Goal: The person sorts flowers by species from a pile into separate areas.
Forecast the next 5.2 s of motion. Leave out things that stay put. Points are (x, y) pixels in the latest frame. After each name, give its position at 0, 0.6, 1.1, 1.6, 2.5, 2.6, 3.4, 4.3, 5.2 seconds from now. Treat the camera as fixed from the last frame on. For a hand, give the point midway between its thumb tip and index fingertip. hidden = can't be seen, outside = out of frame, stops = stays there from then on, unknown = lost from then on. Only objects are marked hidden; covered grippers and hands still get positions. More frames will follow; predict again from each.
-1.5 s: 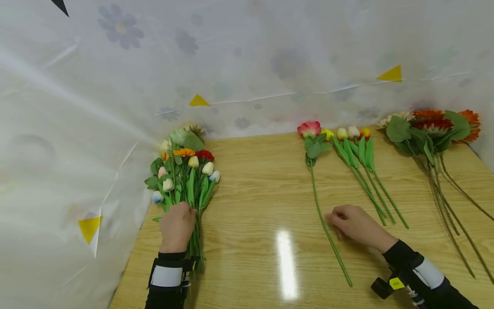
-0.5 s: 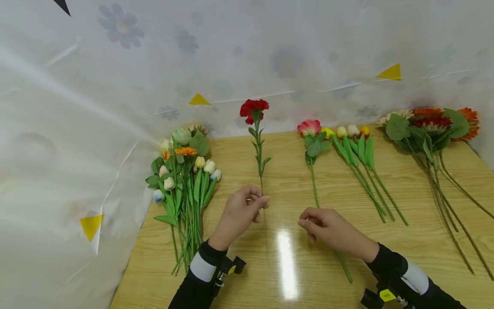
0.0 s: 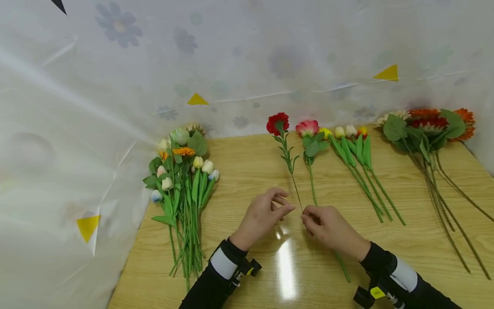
red carnation: (292, 173) (302, 177) stops
pale yellow tulip: (195, 191) (195, 191) (195, 191) (195, 191) (219, 187) (234, 186) (305, 186) (365, 173) (366, 174)
left hand: (293, 202) (238, 201) (202, 212) (197, 218) (224, 201) (241, 201) (286, 214) (196, 216) (189, 210)
right hand: (304, 223) (321, 214) (322, 217) (323, 222) (312, 225) (306, 227) (317, 224) (376, 200) (375, 198)

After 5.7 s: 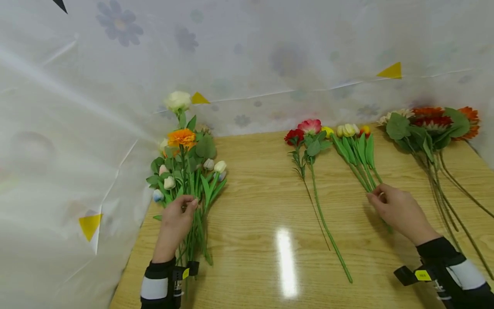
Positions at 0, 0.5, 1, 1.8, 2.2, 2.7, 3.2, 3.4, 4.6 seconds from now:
white rose: (186, 163) (211, 145) (296, 136) (342, 142) (339, 143) (339, 145) (323, 165) (314, 183) (315, 183)
orange carnation: (184, 160) (204, 166) (213, 175) (213, 175) (213, 178) (216, 181) (217, 182) (214, 178) (295, 177)
left hand: (199, 200) (229, 192) (304, 205) (202, 201) (194, 217) (195, 213) (199, 216) (198, 211) (303, 218)
right hand: (372, 198) (358, 200) (311, 227) (354, 217) (354, 217) (354, 217) (340, 224) (333, 228) (303, 245)

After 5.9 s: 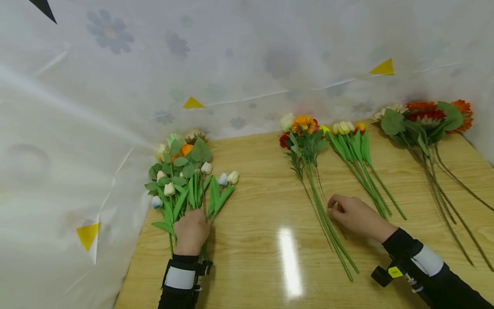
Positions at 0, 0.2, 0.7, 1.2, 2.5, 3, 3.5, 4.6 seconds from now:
cream sunflower: (200, 154) (200, 154) (204, 155) (253, 133) (390, 121) (450, 142) stops
cream white tulip: (217, 203) (217, 203) (217, 203) (217, 203) (217, 203) (217, 203) (211, 201) (297, 199)
left hand: (206, 224) (204, 221) (208, 201) (259, 198) (215, 210) (214, 219) (208, 215) (303, 212)
right hand: (329, 210) (331, 210) (331, 209) (314, 214) (421, 197) (486, 217) (485, 219) (309, 244)

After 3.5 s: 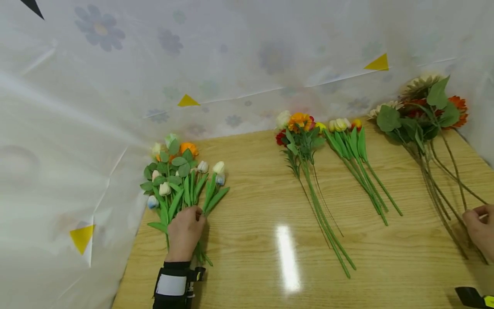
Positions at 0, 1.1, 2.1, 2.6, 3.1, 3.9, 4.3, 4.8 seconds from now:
cream white tulip: (208, 201) (293, 197) (368, 168) (368, 172) stops
blue and white tulip: (210, 208) (210, 208) (210, 208) (213, 208) (253, 193) (318, 184) (369, 161) (372, 173)
left hand: (205, 214) (301, 210) (208, 221) (214, 215) (258, 202) (279, 214) (211, 204) (169, 221)
right hand: (479, 214) (307, 242) (378, 196) (379, 195) (334, 208) (323, 221) (369, 193) (380, 197)

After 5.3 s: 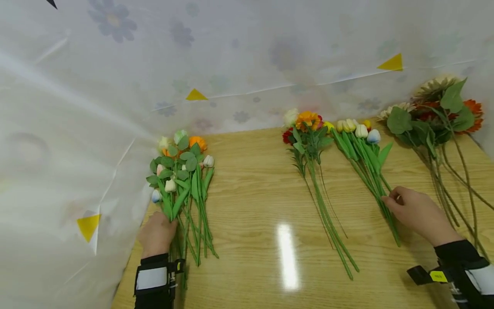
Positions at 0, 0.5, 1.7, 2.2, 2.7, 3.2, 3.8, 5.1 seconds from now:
white tulip: (175, 212) (168, 203) (331, 173) (383, 169) (387, 179) stops
orange rose: (191, 181) (191, 181) (191, 181) (191, 181) (191, 181) (208, 179) (291, 169) (319, 178)
left hand: (172, 224) (170, 210) (279, 197) (195, 204) (191, 216) (214, 201) (300, 202) (203, 218)
right hand: (386, 202) (385, 201) (340, 218) (387, 202) (385, 202) (371, 199) (306, 237) (336, 218)

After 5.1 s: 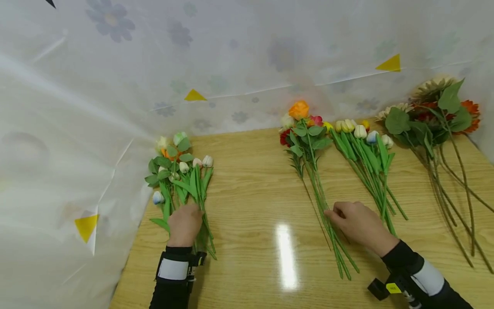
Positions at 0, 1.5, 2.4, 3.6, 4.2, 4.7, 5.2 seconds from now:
ivory tulip: (194, 195) (344, 152) (381, 168) stops
yellow tulip: hidden hidden (187, 199) (289, 162) (304, 153) (373, 159) (361, 160)
left hand: (202, 218) (248, 191) (205, 220) (302, 209) (270, 202) (207, 208) (208, 215)
right hand: (334, 218) (357, 207) (387, 209) (305, 237) (339, 222) (384, 205) (386, 210)

